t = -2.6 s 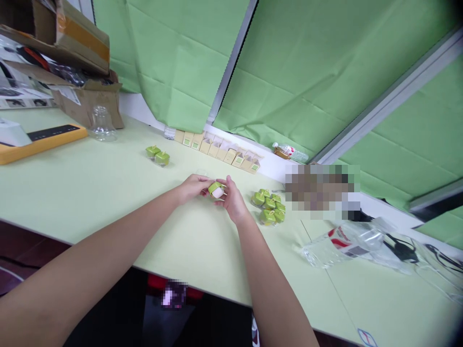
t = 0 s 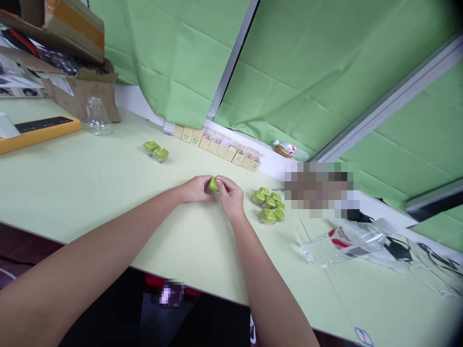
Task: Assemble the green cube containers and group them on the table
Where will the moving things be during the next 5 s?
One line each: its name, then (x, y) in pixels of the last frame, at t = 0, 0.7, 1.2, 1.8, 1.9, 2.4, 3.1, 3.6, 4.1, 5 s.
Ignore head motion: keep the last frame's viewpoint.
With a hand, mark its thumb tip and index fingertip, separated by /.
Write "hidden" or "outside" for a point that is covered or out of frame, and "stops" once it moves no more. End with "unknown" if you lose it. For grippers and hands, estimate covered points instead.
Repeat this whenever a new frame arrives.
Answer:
green cube container: (213, 184) (213, 186) (210, 188) (201, 176) (192, 171) hidden hidden (164, 156) stops
green cube container: (258, 197) (258, 197) (258, 197) (258, 197) (258, 197) (258, 197) (258, 197) hidden hidden (233, 186)
left hand: (216, 200)/(217, 189) (216, 200)/(218, 189) (218, 197)/(220, 190) (203, 180)/(206, 176) (193, 173)/(197, 169) (183, 168)/(183, 167) (176, 166)/(181, 156) (183, 168)/(183, 166) (183, 171)/(183, 166) (210, 188)/(211, 175)
right hand: (219, 181)/(214, 179) (220, 182)/(213, 181) (216, 185)/(212, 185) (219, 184)/(218, 185) (220, 185)/(218, 186) (220, 185)/(218, 187) (230, 185)/(229, 184) (249, 189)/(258, 185) unknown

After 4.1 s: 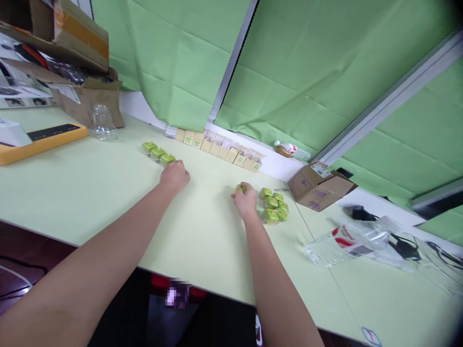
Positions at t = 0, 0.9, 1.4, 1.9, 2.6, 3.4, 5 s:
green cube container: hidden (235, 187) (221, 191) (226, 188) (224, 189) (216, 185) (216, 184)
clear plastic cover: hidden (209, 183) (207, 179) (203, 175) stops
left hand: (186, 173)/(185, 168) (213, 190)/(214, 177) (224, 199)/(217, 190) (220, 194)/(221, 182) (218, 196)/(232, 186) (222, 193)/(222, 182) (221, 190)/(222, 181)

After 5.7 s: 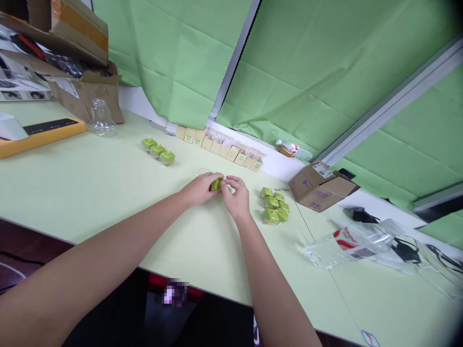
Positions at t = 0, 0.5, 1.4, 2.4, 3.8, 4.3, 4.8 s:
green cube container: (216, 184) (218, 186) (214, 184) (217, 194) (216, 184) (216, 189) (217, 191)
left hand: (218, 190)/(225, 179) (217, 191)/(230, 179) (219, 193)/(221, 182) (223, 184)/(208, 189) (217, 190)/(225, 180) (218, 196)/(224, 192) (221, 199)/(224, 195)
right hand: (224, 183)/(220, 182) (223, 185)/(221, 185) (237, 180)/(236, 179) (232, 182)/(232, 180) (224, 187)/(219, 184) (223, 192)/(217, 194) (224, 196)/(218, 199)

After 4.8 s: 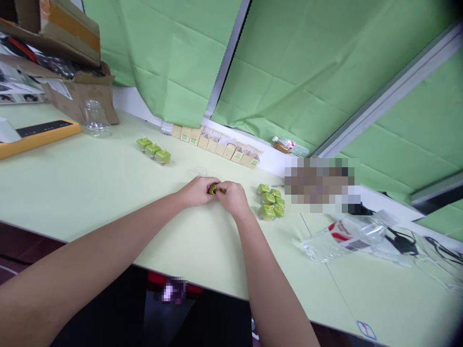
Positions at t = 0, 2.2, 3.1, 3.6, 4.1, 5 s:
green cube container: (213, 189) (223, 182) (232, 179) (221, 181) (221, 177) (217, 174)
right hand: (221, 193)/(215, 196) (221, 179)/(222, 181) (224, 177)/(225, 179) (221, 178)/(221, 175) (220, 177)/(222, 173) (225, 176)/(228, 170)

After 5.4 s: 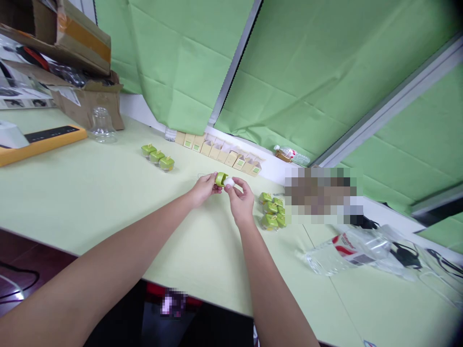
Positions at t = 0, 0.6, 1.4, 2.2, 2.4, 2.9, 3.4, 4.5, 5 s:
right hand: (227, 185)/(232, 179) (226, 185)/(230, 179) (222, 191)/(224, 180) (222, 188)/(227, 176) (229, 185)/(236, 179) (234, 183)/(240, 177) (224, 185)/(228, 180) (225, 187)/(224, 184) (224, 188)/(223, 187)

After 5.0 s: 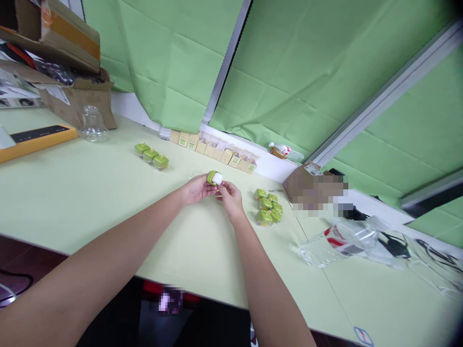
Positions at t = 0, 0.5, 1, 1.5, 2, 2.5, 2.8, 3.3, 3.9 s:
green cube container: (213, 177) (212, 178) (212, 178) (212, 178) (213, 180) (212, 180) (213, 181) (218, 188) (219, 190)

